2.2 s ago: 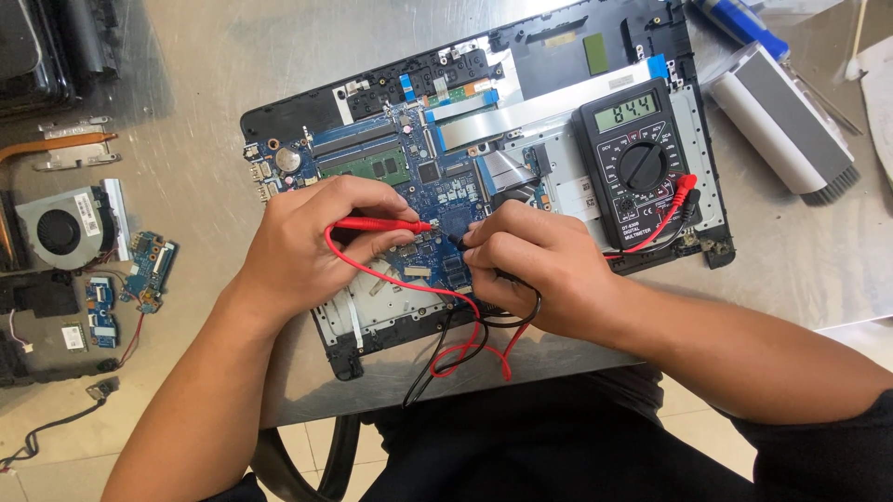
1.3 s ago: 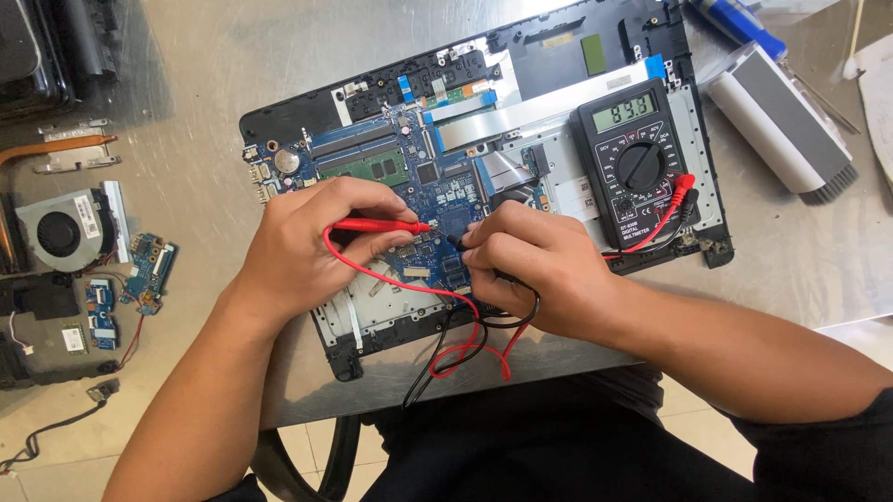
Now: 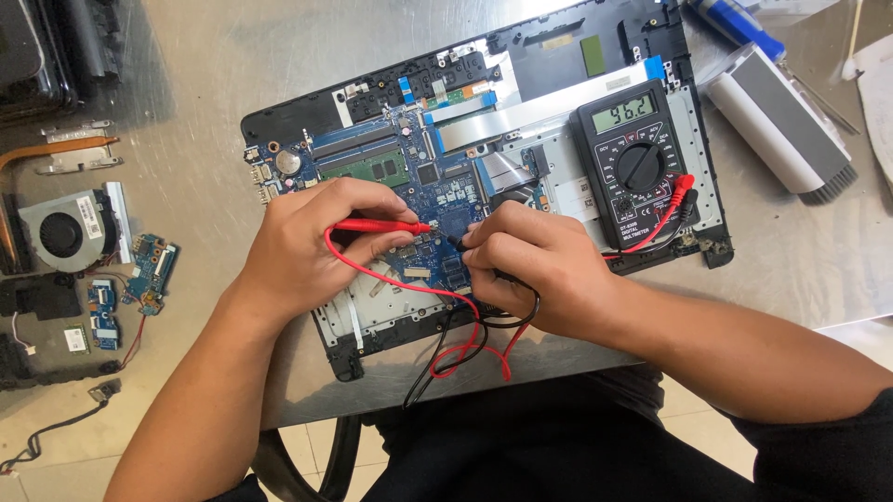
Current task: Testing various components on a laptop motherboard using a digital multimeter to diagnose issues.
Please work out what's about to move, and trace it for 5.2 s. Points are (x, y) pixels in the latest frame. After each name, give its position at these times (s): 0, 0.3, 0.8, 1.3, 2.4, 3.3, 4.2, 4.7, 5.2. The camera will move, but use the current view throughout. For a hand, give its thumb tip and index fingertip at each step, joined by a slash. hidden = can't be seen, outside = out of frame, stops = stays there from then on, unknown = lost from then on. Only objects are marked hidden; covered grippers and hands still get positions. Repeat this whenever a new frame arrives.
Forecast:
red multimeter probe: (380, 226) (379, 226) (381, 226) (381, 226) (382, 227) (432, 303) (548, 259) (489, 253) (480, 251)
black multimeter probe: (486, 262) (485, 262) (485, 262) (486, 262) (487, 263) (505, 267) (508, 229) (491, 218) (483, 217)
left hand: (411, 237)/(402, 212) (411, 237)/(403, 212) (412, 237)/(402, 212) (413, 237)/(402, 213) (413, 240)/(403, 212) (425, 302)/(427, 309) (359, 180)/(314, 107) unknown
right hand: (474, 252)/(479, 263) (478, 252)/(482, 264) (475, 254)/(481, 263) (476, 252)/(479, 262) (477, 255)/(482, 264) (474, 267)/(461, 254) (509, 256)/(510, 240) (464, 254)/(469, 244) (454, 251)/(463, 248)

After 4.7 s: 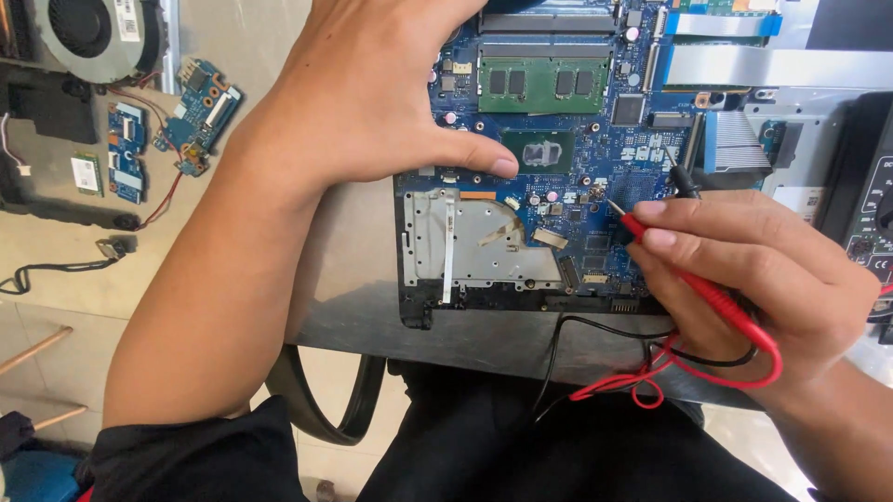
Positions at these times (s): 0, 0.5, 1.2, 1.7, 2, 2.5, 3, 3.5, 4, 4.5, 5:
red multimeter probe: (677, 265) (662, 257) (667, 256) (668, 255) (671, 259) (702, 298) (652, 312) (532, 273) (536, 261) (535, 260) (538, 249)
black multimeter probe: (703, 220) (689, 214) (689, 213) (692, 214) (694, 217) (753, 255) (676, 273) (713, 257) (676, 273) stops
right hand: (631, 250)/(651, 242) (618, 240)/(640, 244) (620, 240)/(646, 244) (622, 237)/(647, 245) (623, 240)/(648, 248) (643, 271)/(673, 261) (616, 294)/(626, 272) (697, 269)/(638, 265) (657, 273)/(695, 294) (655, 273)/(688, 289) (658, 269)/(685, 294)

